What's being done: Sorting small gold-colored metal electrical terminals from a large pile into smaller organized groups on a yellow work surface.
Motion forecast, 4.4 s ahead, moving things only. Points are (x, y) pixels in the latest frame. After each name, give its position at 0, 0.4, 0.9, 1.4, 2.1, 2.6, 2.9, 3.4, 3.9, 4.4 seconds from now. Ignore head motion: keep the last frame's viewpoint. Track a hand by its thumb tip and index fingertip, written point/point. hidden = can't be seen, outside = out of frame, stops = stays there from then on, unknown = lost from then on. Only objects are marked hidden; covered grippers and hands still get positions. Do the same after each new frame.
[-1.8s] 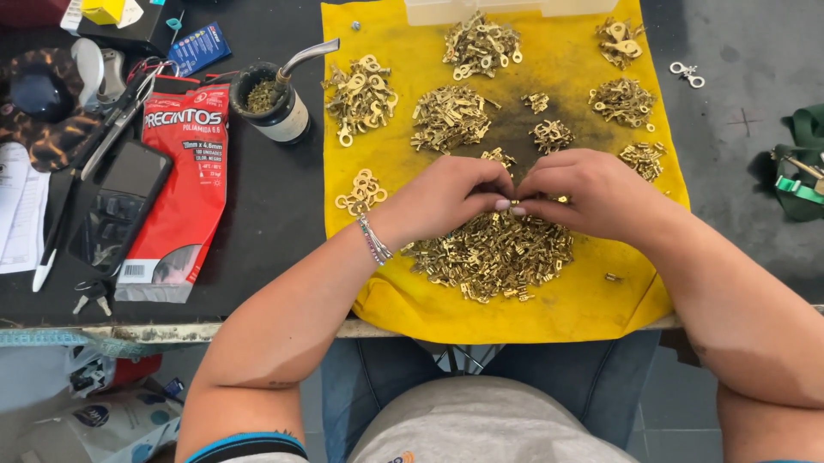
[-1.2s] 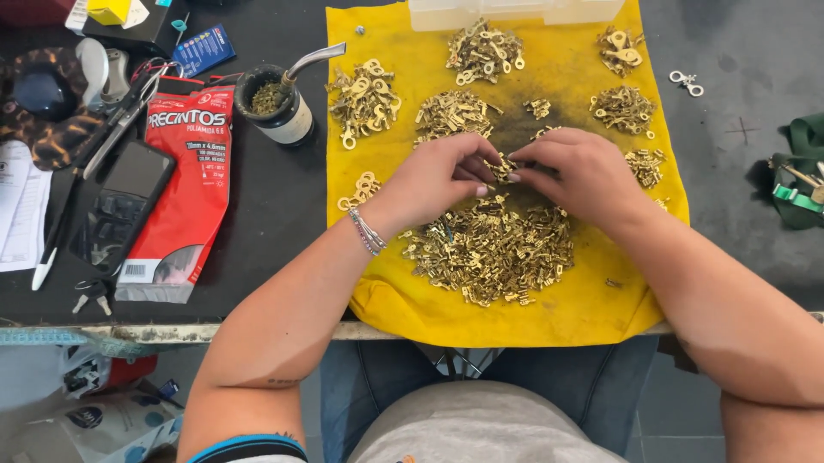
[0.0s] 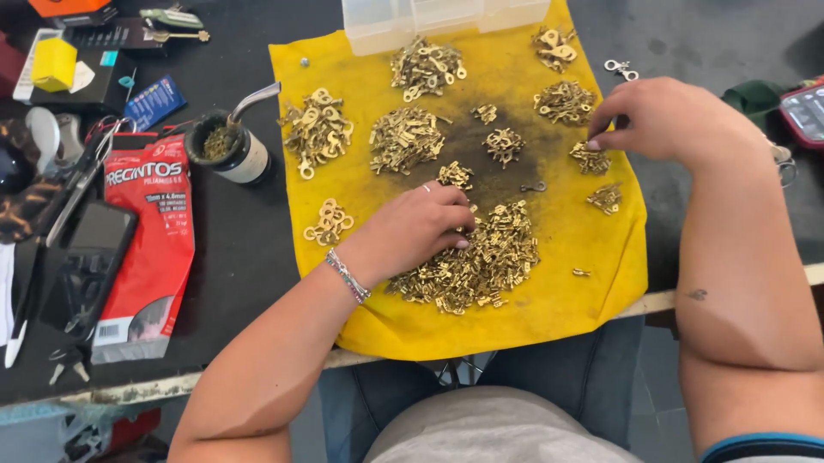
left hand: (466, 245)/(467, 233) (470, 244)/(463, 237) (467, 263)/(467, 235) (465, 258)/(460, 237) (464, 241)/(454, 237) (467, 281)/(465, 237) (464, 259)/(465, 236) stops
right hand: (594, 143)/(591, 142) (565, 140)/(562, 134) (495, 261)/(482, 236) (492, 257)/(484, 235) (489, 258)/(484, 236) (489, 258)/(482, 235) (490, 257)/(480, 235) (490, 256)/(482, 236) stops

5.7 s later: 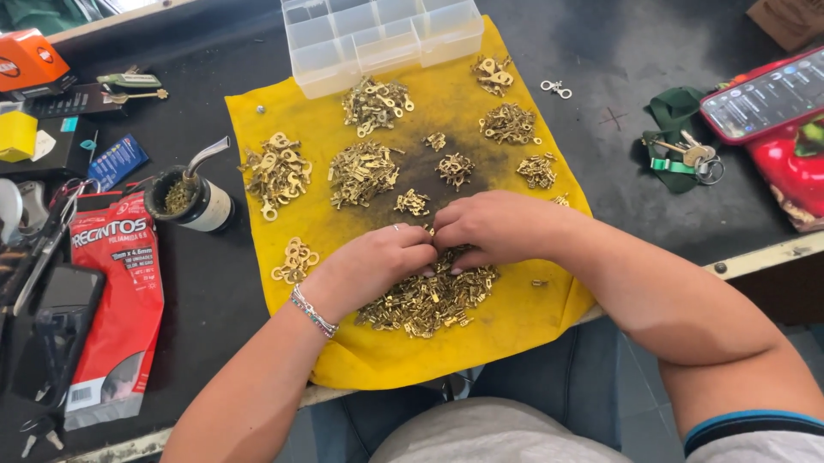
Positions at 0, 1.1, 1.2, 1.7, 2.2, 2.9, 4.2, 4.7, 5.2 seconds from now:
small gold terminal: hidden (437, 254) (436, 250) (433, 249) (434, 245) (445, 229) (423, 197) stops
left hand: (434, 269)/(424, 262) (436, 260)/(434, 253) (435, 259)/(432, 249) (429, 255)/(432, 231) (429, 242)/(430, 229) (415, 212)/(434, 222) (372, 178)/(394, 178) (370, 175)/(400, 177) (396, 191)/(401, 174)
right hand: (454, 275)/(443, 252) (438, 262)/(447, 243) (438, 258)/(446, 244) (435, 251)/(445, 244) (437, 249)/(442, 245) (452, 231)/(452, 229) (429, 201)/(432, 192) stops

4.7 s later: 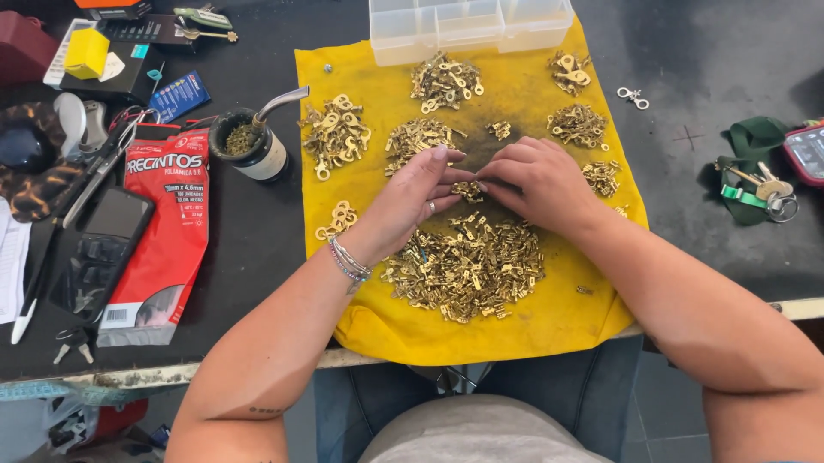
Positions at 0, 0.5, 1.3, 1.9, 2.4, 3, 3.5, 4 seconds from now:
small gold terminal: (475, 179) (478, 180) (501, 198) (618, 217) hidden hidden hidden hidden
left hand: (440, 149)/(463, 157) (461, 169)/(464, 155) (470, 176)/(482, 155) (474, 213)/(479, 196) (464, 245)/(466, 228) (473, 250)/(471, 237) stops
right hand: (483, 184)/(486, 176) (489, 185)/(487, 176) (512, 204)/(504, 190) (625, 220)/(617, 216) (577, 226)/(563, 212) (619, 229)/(619, 222) (630, 230)/(633, 230) (625, 233)/(628, 217)

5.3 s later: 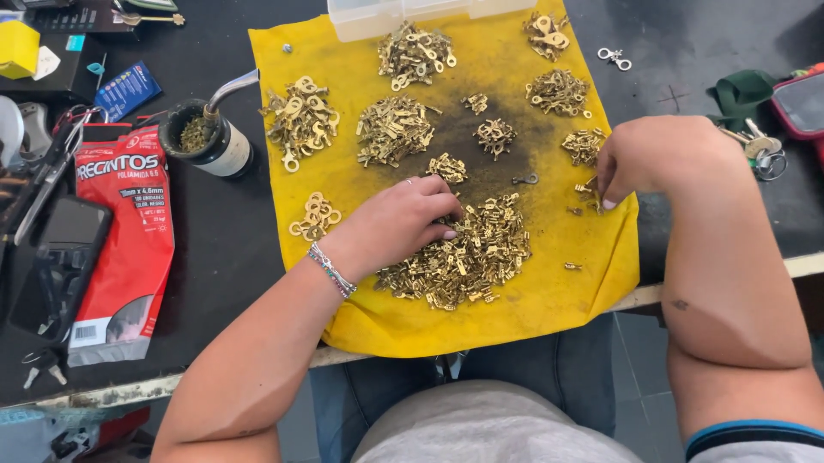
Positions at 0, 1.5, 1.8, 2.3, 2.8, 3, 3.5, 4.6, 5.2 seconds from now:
left hand: (453, 237)/(455, 219) (429, 187)/(435, 168) (430, 195)/(432, 181) (456, 199)/(455, 196) (440, 195)/(467, 183) (424, 170)/(458, 153) (445, 164)/(456, 149) (449, 168)/(458, 156) (444, 174)/(454, 160)
right hand: (612, 207)/(609, 202) (494, 166)/(488, 152) (472, 166)/(460, 150) (622, 184)/(616, 170) (622, 189)/(617, 180) (622, 188)/(618, 179) (591, 194)/(592, 182) (614, 185)/(597, 180) (604, 140)/(598, 138)

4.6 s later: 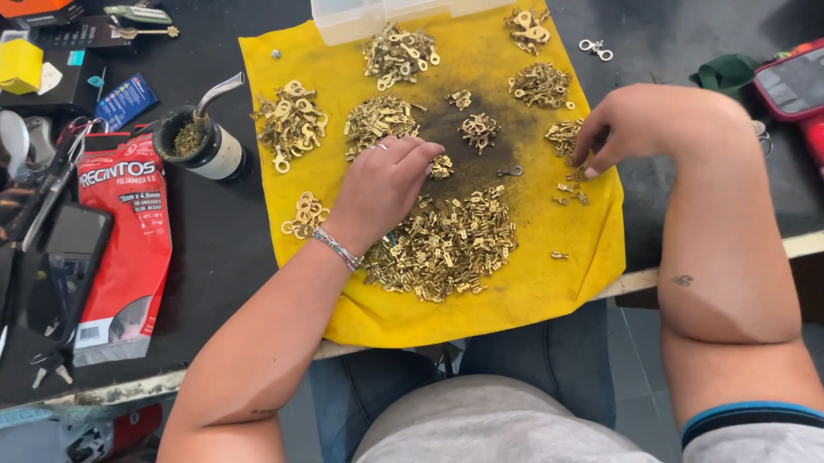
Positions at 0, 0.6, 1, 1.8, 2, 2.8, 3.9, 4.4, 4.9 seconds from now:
left hand: (429, 163)/(438, 152) (426, 170)/(435, 156) (422, 168)/(436, 156) (423, 171)/(436, 158) (423, 172)/(437, 160) (423, 176)/(439, 166) (425, 183)/(444, 172) stops
right hand: (593, 174)/(577, 171) (581, 131)/(576, 129) (569, 160)/(571, 164) (572, 195)/(565, 189) (566, 183)/(574, 177) (571, 196)/(581, 189) (605, 170)/(600, 163) (588, 157)/(584, 152) (571, 149)/(572, 142)

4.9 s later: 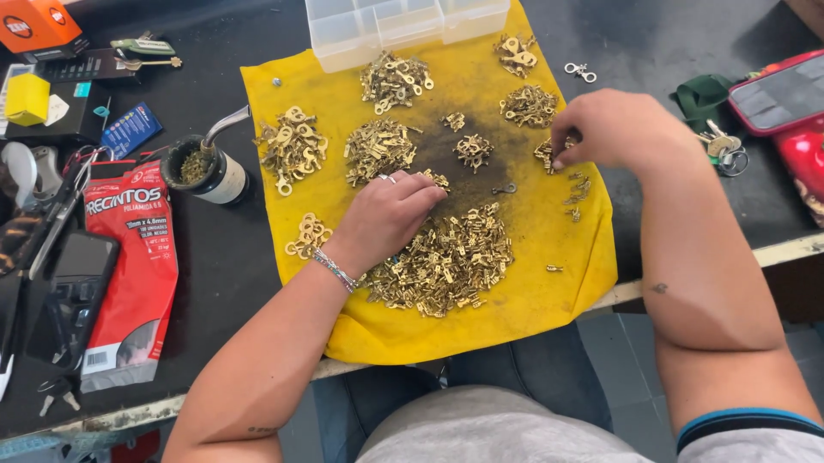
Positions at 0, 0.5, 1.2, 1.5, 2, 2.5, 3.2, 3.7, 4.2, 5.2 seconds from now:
small gold terminal: hidden hidden hidden hidden hidden hidden (577, 206) (570, 208) (571, 141) hidden
left hand: (426, 205)/(439, 196) (426, 206)/(440, 197) (428, 207)/(441, 200) (429, 207)/(440, 201) (430, 208)/(441, 204) (429, 209)/(442, 203) (431, 208)/(442, 201) (431, 209)/(441, 203) (429, 206)/(440, 201) (420, 187)/(428, 181)
right hand: (560, 166)/(562, 159) (583, 157)/(579, 154) (600, 188)/(583, 184) (598, 188)/(583, 191) (571, 173)/(564, 171) (587, 200)/(572, 200) (592, 151)/(582, 148) (574, 220)/(568, 211) (571, 151)/(570, 137) (571, 193)/(567, 192)

